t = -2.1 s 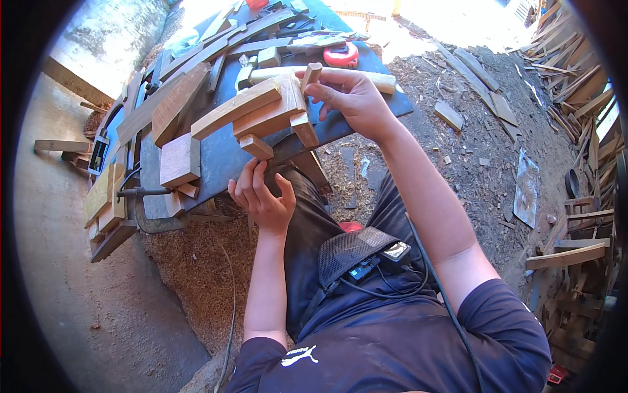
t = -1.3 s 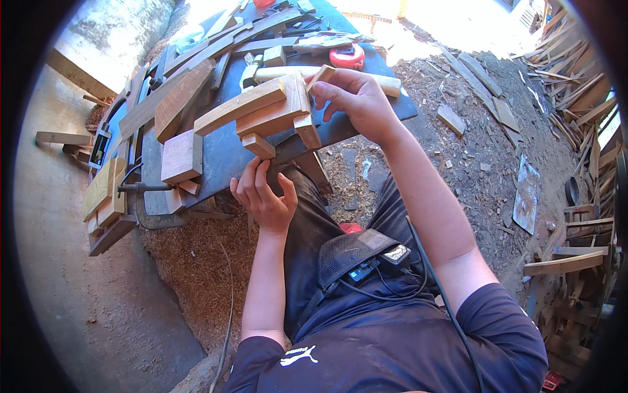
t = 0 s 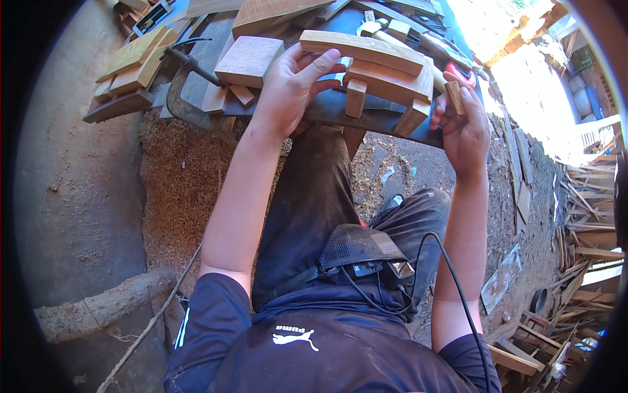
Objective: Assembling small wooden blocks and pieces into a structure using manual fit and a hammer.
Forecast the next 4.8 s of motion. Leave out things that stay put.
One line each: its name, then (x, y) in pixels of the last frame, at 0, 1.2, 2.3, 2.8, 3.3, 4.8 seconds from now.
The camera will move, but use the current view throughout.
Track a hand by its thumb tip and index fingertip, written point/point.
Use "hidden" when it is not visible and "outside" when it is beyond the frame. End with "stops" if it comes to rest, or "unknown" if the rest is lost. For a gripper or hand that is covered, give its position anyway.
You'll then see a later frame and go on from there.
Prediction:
wooden block assembly with legs: (383, 77) (371, 86) (368, 101) (350, 102) (348, 97) (379, 60)
small plain wooden stick: (455, 97) (435, 97) (395, 57) stops
small wooden piece with pen marks: hidden hidden (374, 17) (481, 51) (472, 63) (423, 114)
left hand: (329, 49)/(332, 46) (317, 76)/(309, 55) (337, 112)/(313, 85) (284, 92)/(276, 71) (303, 101)/(276, 61) (424, 137)/(423, 100)
right hand: (467, 90)/(441, 77) (418, 91)/(420, 84) (379, 21)/(387, 22) (503, 61)/(484, 51) (489, 85)/(489, 75) (439, 120)/(446, 90)

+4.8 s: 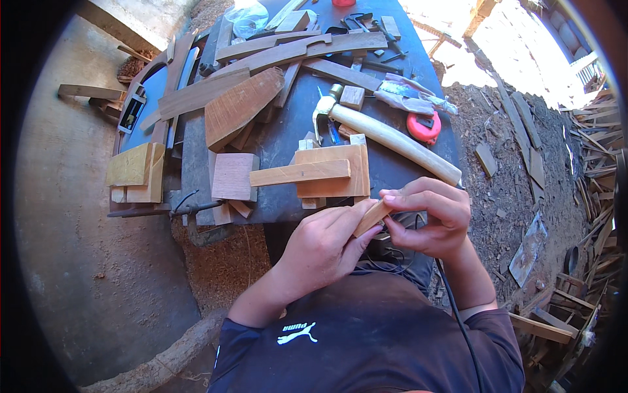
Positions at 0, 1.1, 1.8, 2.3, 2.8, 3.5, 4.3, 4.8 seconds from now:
wooden block assembly with legs: (329, 172) (340, 172) (340, 173) (340, 172) (338, 171) (344, 173) (348, 171) (343, 173)
small wooden piece with pen marks: (372, 217) (374, 164) (371, 162) (370, 161) (368, 162) (363, 165) (379, 161) (373, 164)
left hand: (376, 233)/(372, 199) (343, 201)/(338, 147) (340, 205)/(336, 145) (338, 203)/(336, 145) (341, 203)/(336, 146) (360, 206)/(362, 135) (365, 202)/(356, 132) (365, 205)/(360, 138)
right hand: (388, 214)/(387, 195) (376, 179)/(374, 160) (374, 180)/(371, 163) (371, 177)/(369, 156) (373, 180)/(371, 160) (370, 182)/(368, 162) (383, 176)/(380, 156) (377, 177)/(371, 157)

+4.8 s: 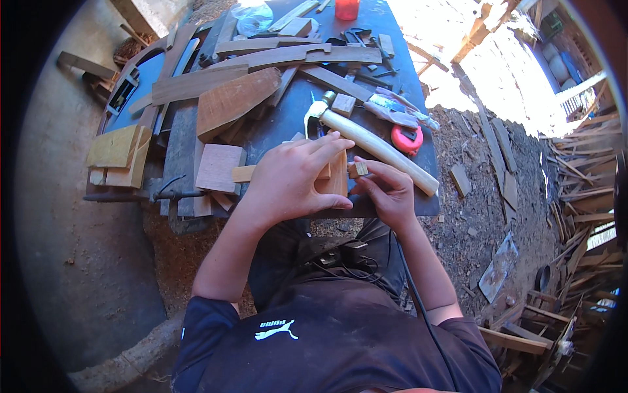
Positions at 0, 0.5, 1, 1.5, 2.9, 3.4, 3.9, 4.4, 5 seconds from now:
wooden block assembly with legs: (331, 173) (328, 175) (315, 171) (315, 171) (337, 185) (342, 179) (142, 191) (190, 167) (242, 168)
small wooden piece with pen marks: (357, 170) (345, 167) (392, 204) (380, 217) (322, 168) (351, 146) hidden hidden hidden
pinkish square wooden block: (220, 168) (220, 168) (220, 168) (220, 168) (220, 168) (220, 168) (220, 168) (272, 197) hidden
left hand: (348, 206)/(350, 142) (348, 205)/(342, 148) (382, 219)/(384, 187) (383, 232)/(380, 198) (332, 214)/(317, 137) (339, 217)/(327, 144) (154, 230)/(126, 184) (217, 203)/(171, 149) (264, 205)/(221, 143)
right hand: (360, 182)/(356, 163) (355, 181)/(355, 162) (405, 212)/(410, 196) (387, 219)/(394, 202) (349, 177)/(331, 158) (375, 157)/(377, 143) (262, 154)/(272, 127) (297, 194)/(289, 160) (297, 191)/(302, 162)

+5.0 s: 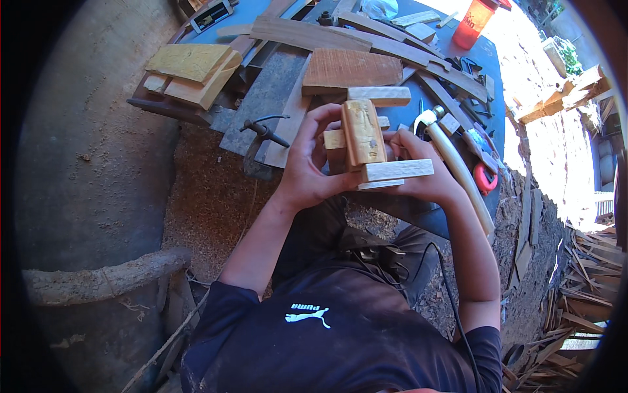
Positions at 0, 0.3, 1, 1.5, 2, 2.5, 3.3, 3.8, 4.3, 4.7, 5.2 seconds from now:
wooden block assembly with legs: (364, 138) (346, 106) (360, 121) (357, 123) (357, 132) (359, 132) (358, 134) (358, 125) stops
small wooden piece with pen marks: hidden hidden (459, 96) (371, 87) (342, 98) (343, 95) (343, 102) (336, 101) (341, 97) stops
claw hammer with wooden handle: (451, 159) (451, 159) (451, 159) (451, 159) (451, 159) (451, 159) (451, 159) (451, 159) (449, 152) (445, 145) (527, 143)
left hand: (365, 182)/(336, 102) (350, 159)/(316, 71) (357, 168)/(347, 86) (361, 164)/(352, 79) (357, 154)/(347, 71) (352, 113)/(342, 74) (350, 118)/(345, 87) (345, 115)/(338, 84) (347, 112)/(339, 82) (350, 113)/(343, 85) (355, 111)/(350, 82)
right hand: (381, 181)/(395, 156) (378, 142)/(375, 139) (437, 109)/(443, 90) (388, 106)/(380, 62) (372, 111)/(362, 73) (376, 105)/(362, 83) (373, 118)/(360, 85) (488, 136)/(486, 119) (449, 171)/(458, 145) (444, 156)/(454, 132) (517, 165)/(526, 110)

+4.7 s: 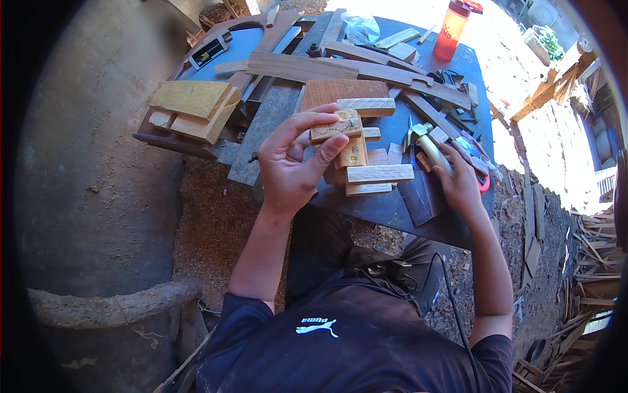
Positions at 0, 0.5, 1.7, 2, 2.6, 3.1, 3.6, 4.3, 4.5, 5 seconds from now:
wooden block assembly with legs: (353, 151) (353, 153) (353, 156) (354, 154) (358, 155) (356, 155) (365, 159) (356, 149) (354, 144) (362, 149)
small wooden piece with pen marks: (336, 127) (338, 126) (338, 130) (339, 130) (343, 132) (340, 133) (352, 135) (341, 128) (336, 123) (350, 126)
claw hammer with wooden handle: (436, 157) (497, 141) (439, 109) (421, 130) (474, 77) (452, 96) (437, 130) (423, 125) (408, 126) (400, 130)
left hand: (344, 141)/(335, 117) (348, 138)/(341, 114) (345, 143)/(341, 118) (347, 143)/(342, 120) (348, 145)/(342, 121) (347, 145)/(341, 121) (355, 149)/(349, 124) (339, 140)/(331, 119) (336, 136)/(328, 116) (346, 139)/(339, 117)
right hand: (436, 168)/(443, 144) (495, 164)/(499, 111) (455, 152)/(443, 82) (443, 154)/(426, 93) (483, 132)/(491, 55) (482, 143)/(476, 89) (450, 166)/(440, 107) (439, 162)/(423, 97) (430, 155)/(414, 90) (421, 152)/(404, 99)

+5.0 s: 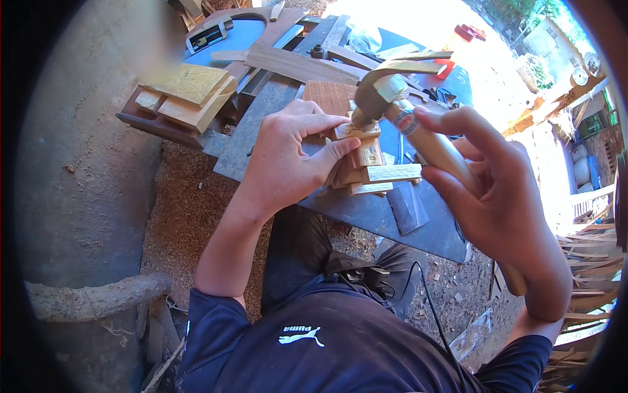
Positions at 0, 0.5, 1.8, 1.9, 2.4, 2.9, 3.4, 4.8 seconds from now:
wooden block assembly with legs: (366, 155) (368, 154) (366, 155) (367, 151) (370, 149) (399, 126) (422, 130) (442, 207)
small wooden piece with pen marks: (357, 131) (358, 130) (356, 133) (357, 128) (362, 128) (419, 108) (447, 117) (476, 212)
claw hammer with wooden handle: (427, 142) (473, 112) (492, 95) (467, 138) (476, 186) (433, 190) (440, 205) hidden
left hand: (351, 143)/(346, 120) (350, 145)/(347, 121) (348, 149)/(343, 123) (349, 146)/(342, 121) (383, 182)/(348, 110) (393, 156)/(381, 71) (399, 146)/(412, 93) (445, 231)/(433, 181)
right hand: (430, 165)/(425, 114) (488, 150)/(491, 121) (470, 141)/(479, 83) (458, 162)/(463, 109) (472, 196)/(481, 167) (433, 203)/(438, 178) (456, 166)/(459, 149) (469, 219)/(465, 202)

